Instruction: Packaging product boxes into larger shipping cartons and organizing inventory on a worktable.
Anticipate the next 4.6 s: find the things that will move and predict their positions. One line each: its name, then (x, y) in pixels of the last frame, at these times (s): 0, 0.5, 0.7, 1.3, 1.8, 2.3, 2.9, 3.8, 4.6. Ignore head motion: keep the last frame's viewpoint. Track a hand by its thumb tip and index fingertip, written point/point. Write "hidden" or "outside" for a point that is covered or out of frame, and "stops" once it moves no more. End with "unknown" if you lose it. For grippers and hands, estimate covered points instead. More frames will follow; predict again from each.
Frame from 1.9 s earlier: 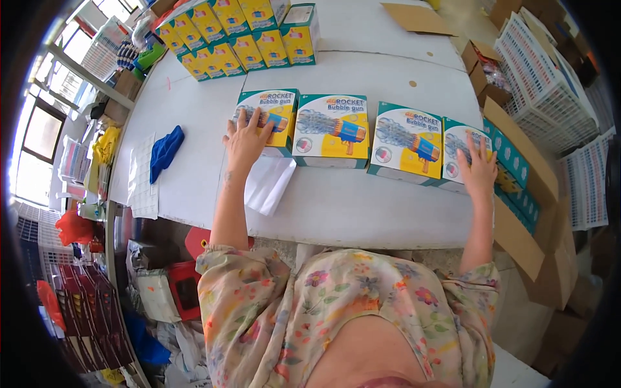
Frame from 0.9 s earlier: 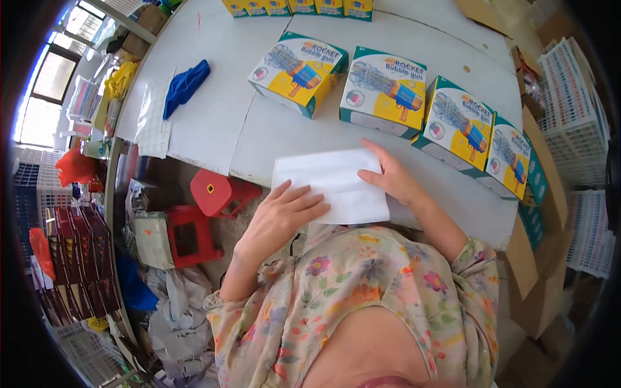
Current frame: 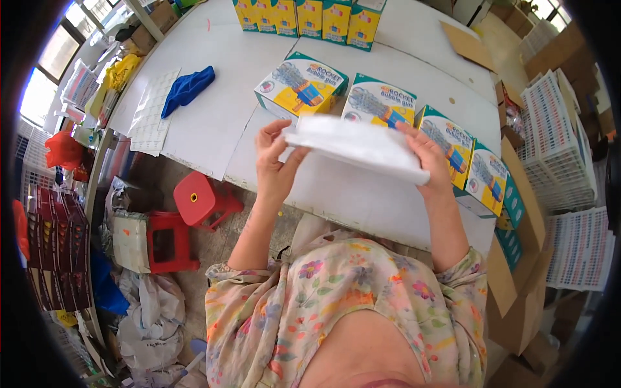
mostly used white label sheet: (355, 147) (349, 163) (357, 172) (363, 201) (373, 218) (367, 211) (353, 206) (353, 197) (337, 200)
left hand: (308, 151)/(301, 135) (300, 134)/(296, 136) (331, 176)/(327, 133) (335, 199)/(342, 170) (368, 205)/(376, 182) (361, 188)/(361, 181) (359, 180)/(353, 181) (337, 174)/(330, 174) (317, 166)/(322, 159)
right hand: (416, 134)/(405, 121) (388, 158)/(407, 113) (387, 169)/(391, 135) (378, 193)/(389, 160) (384, 209)/(387, 190) (382, 203)/(384, 181) (384, 198)/(383, 186) (382, 178)/(382, 174) (341, 173)/(326, 157)

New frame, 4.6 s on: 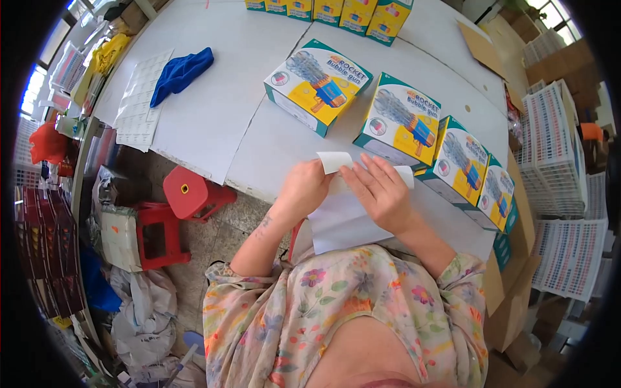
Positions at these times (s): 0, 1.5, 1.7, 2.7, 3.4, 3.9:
mostly used white label sheet: (349, 209) (393, 218) stops
small white printed sticker: (335, 161) (322, 107) stops
small white printed sticker: hidden (349, 61) (346, 57) (420, 147) (419, 151) (422, 151)
left hand: (333, 173)/(337, 165) (315, 154)/(313, 151) (319, 149)/(315, 149) (395, 195)/(395, 190) (399, 188)/(397, 183) (405, 171)/(405, 167)
right hand: (361, 186)/(348, 168) (329, 102)/(357, 69) (329, 104)/(354, 68) (425, 142)/(429, 143) (421, 144)/(428, 144) (427, 159)/(445, 130)

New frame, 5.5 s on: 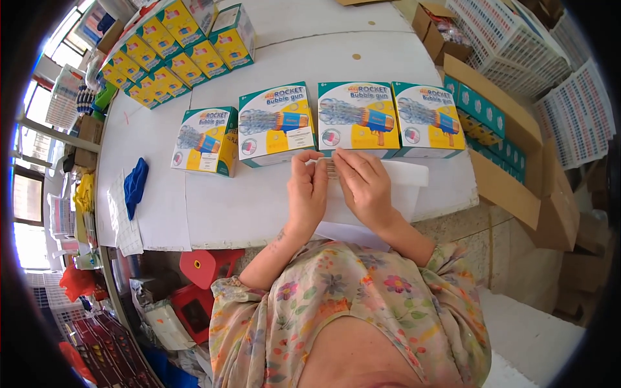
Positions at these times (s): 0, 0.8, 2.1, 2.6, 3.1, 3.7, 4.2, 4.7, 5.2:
mostly used white label sheet: (364, 199) (356, 206) (389, 205) stops
small white printed sticker: (330, 168) (344, 171) (386, 138) (385, 135) hidden hidden hidden hidden hidden
left hand: (323, 163)/(317, 158) (344, 177)/(335, 151) (373, 194)/(377, 187) (374, 181)/(373, 176) (367, 178)/(367, 173) (367, 172)/(368, 168) (381, 174)/(379, 168) (372, 173)/(371, 169) (373, 175)/(378, 166)
right hand: (342, 170)/(338, 156) (356, 162)/(359, 156) (393, 139)/(393, 130) (391, 141)/(390, 125) (373, 133)/(378, 106) (379, 124)/(378, 101) (392, 127)/(393, 107) (383, 125)/(383, 103) (399, 127)/(395, 105)

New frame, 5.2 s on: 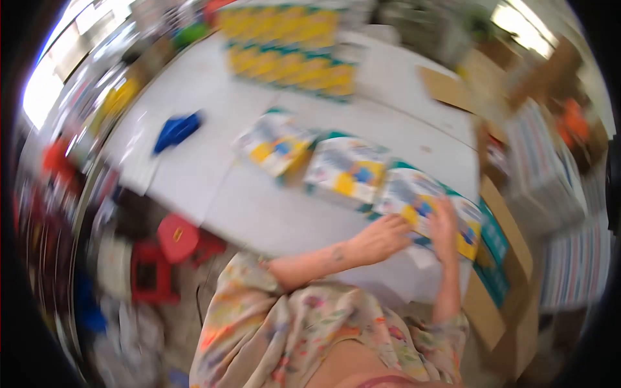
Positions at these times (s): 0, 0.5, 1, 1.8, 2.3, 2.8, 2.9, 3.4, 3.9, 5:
mostly used white label sheet: (393, 275) (336, 264) (314, 263) (308, 260) (385, 284) outside outside outside outside hidden
full white label sheet: (141, 157) (141, 157) (129, 149) (90, 112) (265, 59) (431, 287) (430, 293) (417, 367) (407, 349) (430, 377)
left hand: (399, 247)/(405, 243) (317, 233)/(327, 217) (142, 173)/(133, 160) (126, 140)/(119, 134) (184, 100)/(195, 94) (420, 221)/(425, 215) (414, 232)/(420, 223) (443, 301)/(444, 295) (422, 280)/(417, 280) (395, 321)/(398, 320)
right hand: (431, 220)/(437, 202) (356, 254)/(354, 243) (344, 256)/(344, 240) (334, 256)/(333, 243) (389, 279)/(394, 270) outside outside outside outside outside/(427, 381)

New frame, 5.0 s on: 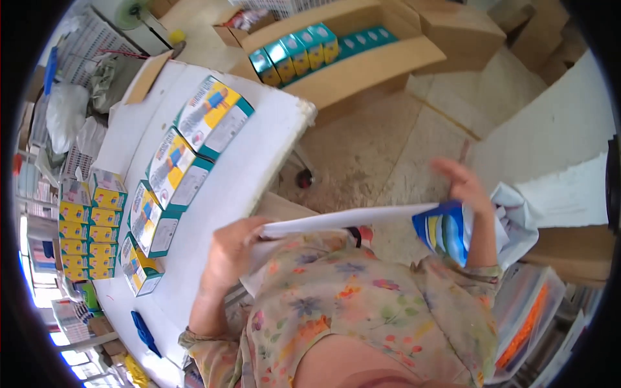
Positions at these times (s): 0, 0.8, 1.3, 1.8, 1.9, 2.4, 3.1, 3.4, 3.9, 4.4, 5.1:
full white label sheet: (344, 218) (314, 228) (281, 195) (272, 145) (216, 150) (187, 207) (198, 203) (200, 222) (193, 241) (189, 250) (222, 252)
left hand: (263, 230)/(267, 224) (263, 268)/(262, 258) (260, 275)/(257, 269) (315, 242)/(319, 239) (315, 257)/(318, 252) (180, 265)/(187, 253) (220, 263)/(217, 252) (204, 249)/(202, 237) (172, 233)/(172, 221) (178, 232)/(177, 224) (185, 223)/(182, 213)
right hand: (450, 192)/(438, 163) (355, 173)/(336, 171) (311, 148)/(302, 132) (335, 107)/(318, 83) (286, 105)/(273, 66) (231, 172)/(221, 187) (246, 164)/(230, 167) (248, 194)/(237, 200) (252, 211)/(241, 217) (199, 171)/(183, 171) (213, 214)/(201, 204)

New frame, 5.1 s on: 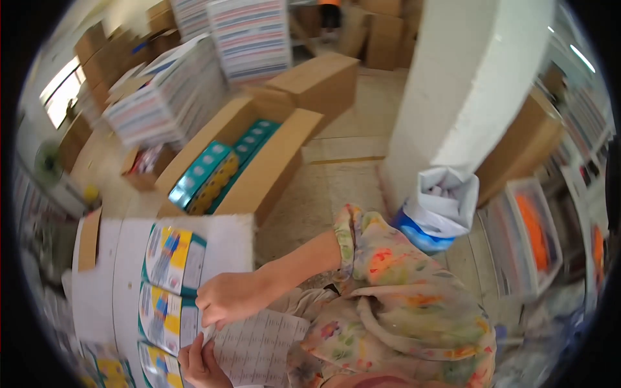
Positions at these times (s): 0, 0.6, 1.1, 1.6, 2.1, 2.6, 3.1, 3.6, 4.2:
full white label sheet: (254, 347) (265, 322) (256, 340) (200, 350) (195, 346) (189, 334) (187, 295) stops
small white printed sticker: hidden hidden hidden hidden hidden (216, 297) (193, 233) stops
left hand: (206, 346)/(199, 339) (188, 337)/(183, 335) (206, 331)/(199, 326) (202, 318)/(202, 321) (203, 319)/(202, 321) (202, 312)/(202, 314) (223, 272)/(216, 271) (219, 265)/(213, 265) (218, 264)/(213, 262)
right hand: (225, 328)/(212, 324) (229, 299)/(234, 288) (217, 312)/(219, 303) (217, 292)/(204, 296) (219, 295)/(205, 299) (219, 287)/(212, 287) (192, 230)/(186, 230) (194, 230)/(188, 230) (192, 240)/(175, 223)

